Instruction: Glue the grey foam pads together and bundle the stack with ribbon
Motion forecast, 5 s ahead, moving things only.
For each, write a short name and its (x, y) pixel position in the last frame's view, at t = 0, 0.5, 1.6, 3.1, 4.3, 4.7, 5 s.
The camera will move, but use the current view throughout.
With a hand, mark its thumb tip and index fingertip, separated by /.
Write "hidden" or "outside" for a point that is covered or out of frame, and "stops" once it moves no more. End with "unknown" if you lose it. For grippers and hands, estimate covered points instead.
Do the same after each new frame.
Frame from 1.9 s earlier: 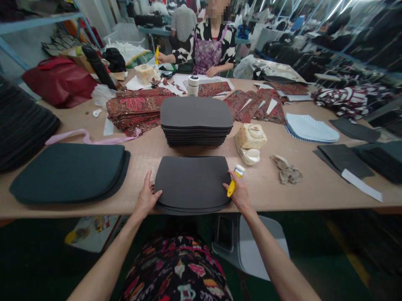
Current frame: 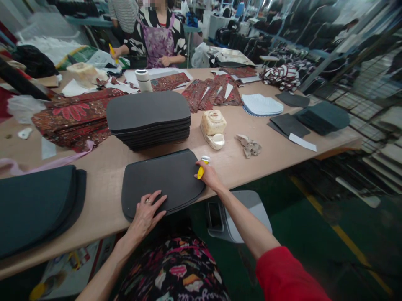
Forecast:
grey foam pad: (162, 181) (163, 181) (159, 186) (178, 161) (185, 153) stops
yellow-handled glue brush: (202, 168) hidden (189, 174) (207, 167) (205, 152) stops
left hand: (162, 209)/(166, 197) (162, 208)/(167, 197) (159, 200)/(164, 190) (191, 150)/(191, 147) (195, 145)/(195, 151) stops

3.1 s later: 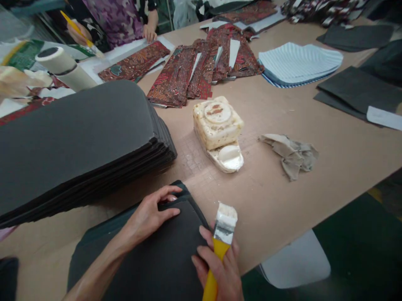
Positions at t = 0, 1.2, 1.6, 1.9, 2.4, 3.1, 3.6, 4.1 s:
grey foam pad: (148, 263) (158, 251) (158, 247) (158, 245) (156, 246) (157, 247) (147, 257) (128, 294)
yellow-handled glue brush: (219, 251) (208, 223) (209, 221) (208, 219) (206, 217) (207, 214) (204, 215) (197, 218)
left hand: (178, 209)/(180, 193) (184, 200)/(188, 206) (185, 197)/(186, 207) (185, 195)/(186, 206) (184, 196)/(186, 204) (186, 200)/(186, 202) (175, 199)/(176, 186) (182, 258)/(185, 230)
right hand: (199, 254)/(196, 248) (194, 212)/(193, 208) (195, 213)/(193, 207) (194, 211)/(193, 205) (195, 208)/(193, 201) (194, 208)/(194, 198) (193, 209)/(191, 200) (189, 216)/(186, 208)

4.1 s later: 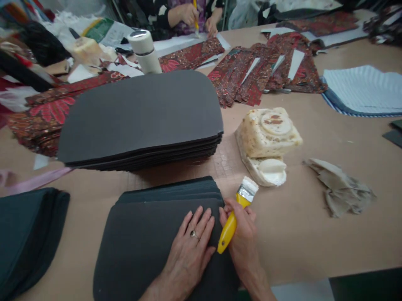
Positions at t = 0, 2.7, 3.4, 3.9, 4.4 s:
grey foam pad: (163, 255) (148, 256) (112, 258) (149, 256) (155, 264)
yellow-handled glue brush: (236, 215) (218, 221) (220, 222) (221, 223) (222, 217)
left hand: (206, 244)/(216, 221) (98, 215)/(102, 210) (90, 223)/(94, 204) (86, 225)/(93, 205) (98, 223)/(97, 207)
right hand: (226, 210)/(224, 202) (204, 222)/(210, 210) unknown

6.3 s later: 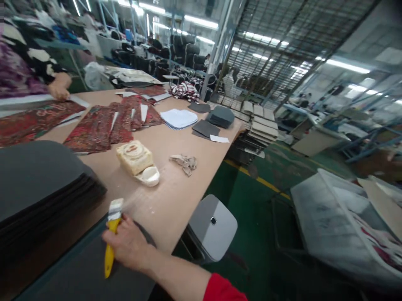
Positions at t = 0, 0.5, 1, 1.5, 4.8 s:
yellow-handled glue brush: (112, 234) (112, 236) (112, 237) (121, 238) (178, 169)

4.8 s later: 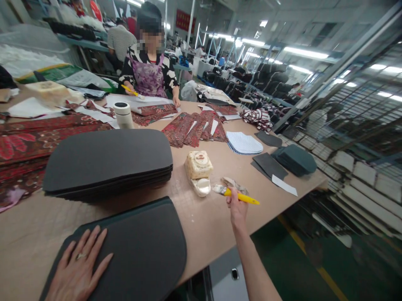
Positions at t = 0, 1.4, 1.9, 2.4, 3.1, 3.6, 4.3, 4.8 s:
grey foam pad: (122, 255) (122, 255) (122, 255) (122, 255) (122, 255) (122, 255) (122, 255) (125, 269)
yellow-handled glue brush: (235, 195) (215, 206) stops
stack of grey foam pads layered with green fabric: (122, 257) (122, 257) (122, 257) (122, 257) (122, 257) (122, 257) (122, 257) (125, 278)
left hand: (106, 262)/(106, 235) (109, 260)/(106, 236) (106, 263)/(103, 239) outside/(31, 293) (85, 273)/(81, 249) outside/(110, 285) outside/(103, 275) (59, 292)/(52, 286)
right hand: (233, 189)/(228, 192) (129, 244)/(127, 228) (153, 235)/(162, 213) (142, 253)/(149, 229) (138, 242)/(147, 220) (118, 281)/(128, 249) (144, 264)/(147, 240) (169, 245)/(178, 226)

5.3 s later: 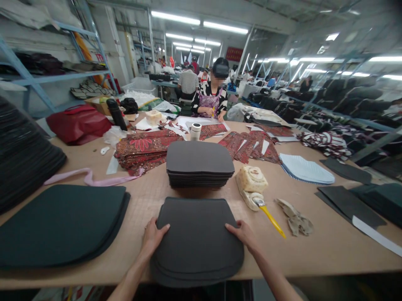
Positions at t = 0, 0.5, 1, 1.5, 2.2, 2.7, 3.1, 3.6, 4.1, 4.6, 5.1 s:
grey foam pad: (197, 235) (196, 236) (200, 219) (204, 231) (185, 237) (196, 238) (194, 239) (189, 237) (189, 237) (189, 237) hidden
stack of grey foam pads layered with green fabric: (197, 242) (194, 242) (201, 216) (204, 228) (180, 242) (192, 241) (188, 241) (176, 246) stops
dark green fabric piece: (62, 223) (62, 223) (62, 223) (62, 223) (62, 223) (62, 223) (62, 223) (62, 223) (58, 231) (40, 233) (184, 230)
left hand: (167, 223)/(160, 219) (165, 231)/(165, 217) (161, 224)/(158, 211) (161, 240)/(161, 225) (149, 234)/(150, 217) unknown
right hand: (225, 223)/(232, 222) (223, 225)/(220, 223) (234, 225)/(235, 215) (228, 234)/(229, 219) (211, 224)/(207, 216) (218, 224)/(219, 220) (219, 215)/(226, 208) (202, 227)/(206, 211) (194, 234)/(194, 222) (87, 212)/(94, 202) (214, 219)/(214, 217)

